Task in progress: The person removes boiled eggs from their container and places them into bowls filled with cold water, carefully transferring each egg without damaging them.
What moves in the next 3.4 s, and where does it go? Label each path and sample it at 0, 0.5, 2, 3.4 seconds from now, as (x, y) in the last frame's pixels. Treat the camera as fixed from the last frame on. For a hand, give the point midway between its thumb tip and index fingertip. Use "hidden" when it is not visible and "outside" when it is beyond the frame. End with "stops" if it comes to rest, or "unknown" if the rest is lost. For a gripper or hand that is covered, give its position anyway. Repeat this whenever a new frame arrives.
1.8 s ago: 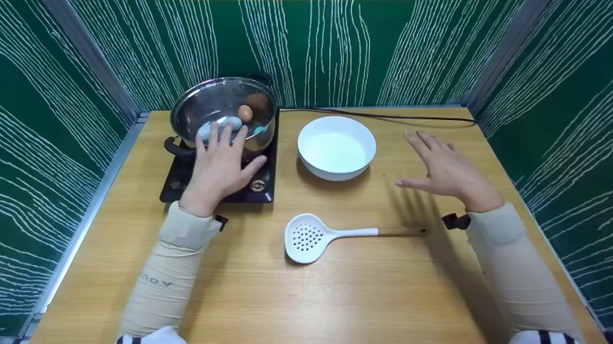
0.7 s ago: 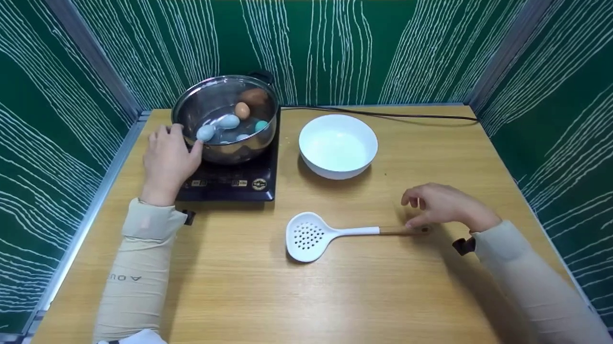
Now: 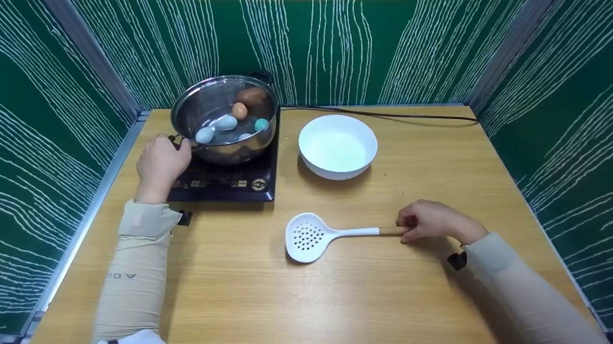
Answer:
white slotted spoon with wooden handle: (331, 234) (330, 233) (326, 228) (318, 161)
right hand: (415, 232) (412, 225) (403, 216) (407, 154)

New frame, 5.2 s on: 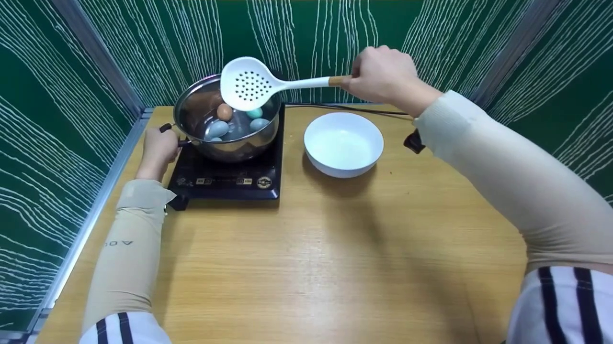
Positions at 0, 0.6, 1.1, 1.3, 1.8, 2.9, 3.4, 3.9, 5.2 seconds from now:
white slotted spoon with wooden handle: (276, 85) (263, 87) (259, 92) (256, 95) (255, 97) (241, 120) (235, 127) (233, 122) (276, 99)
pale blue-gray egg: (218, 129) (218, 129) (218, 129) (218, 129) (218, 129) hidden hidden (213, 118) (248, 97)
right hand: (359, 83) (335, 87) (326, 93) (321, 96) (317, 94) (298, 107) (289, 115) (294, 118) (343, 97)

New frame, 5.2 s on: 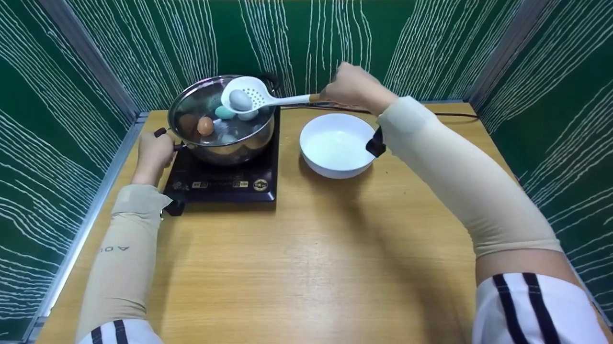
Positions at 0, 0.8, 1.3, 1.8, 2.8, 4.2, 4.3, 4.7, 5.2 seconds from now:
white slotted spoon with wooden handle: (269, 100) (301, 94) (319, 96) (336, 103) (349, 127) (349, 147) (350, 146) (355, 129) (358, 113)
pale blue-gray egg: (240, 99) (272, 91) (291, 93) (306, 100) (325, 124) (326, 160) (331, 155) stops
right hand: (336, 98) (372, 95) (393, 99) (410, 109) (422, 133) (422, 148) (422, 147) (427, 138) (428, 126)

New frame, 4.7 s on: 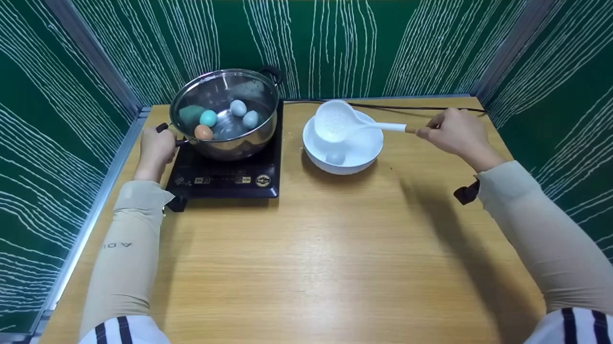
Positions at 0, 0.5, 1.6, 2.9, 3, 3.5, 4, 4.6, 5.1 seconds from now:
white slotted spoon with wooden handle: (358, 124) (362, 107) (333, 66) (278, 76) (272, 78) (257, 89) (250, 97) (245, 107) (233, 119)
right hand: (432, 134) (434, 121) (412, 77) (348, 80) (342, 83) (326, 94) (311, 95) (301, 102) (286, 110)

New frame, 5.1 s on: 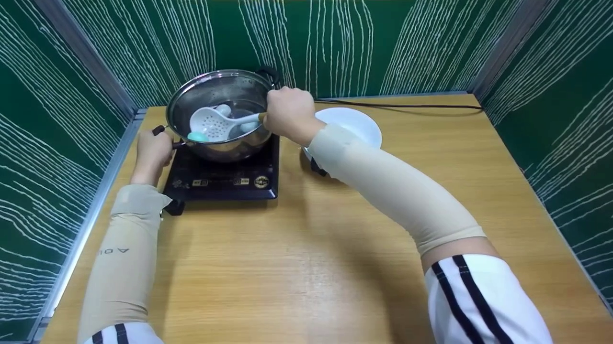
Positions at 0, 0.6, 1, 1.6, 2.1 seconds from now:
white slotted spoon with wooden handle: (231, 123) (228, 126) (226, 120) (247, 106) (262, 95)
turquoise egg: (197, 137) (196, 133) (195, 123) (229, 105) (241, 93)
right hand: (283, 113) (283, 115) (289, 116) (314, 106) (330, 97)

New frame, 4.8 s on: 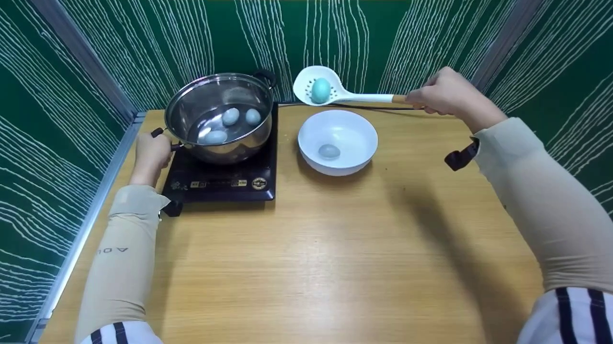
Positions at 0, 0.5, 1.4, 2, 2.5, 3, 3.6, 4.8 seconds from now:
white slotted spoon with wooden handle: (344, 94) (348, 105) (353, 129) (350, 143) (348, 144) (349, 140) (355, 121) (342, 79)
turquoise egg: (321, 91) (324, 102) (329, 127) (321, 145) (316, 153) (323, 156) stops
right hand: (419, 101) (422, 112) (427, 136) (422, 149) (422, 148) (425, 142) (427, 133) (419, 94)

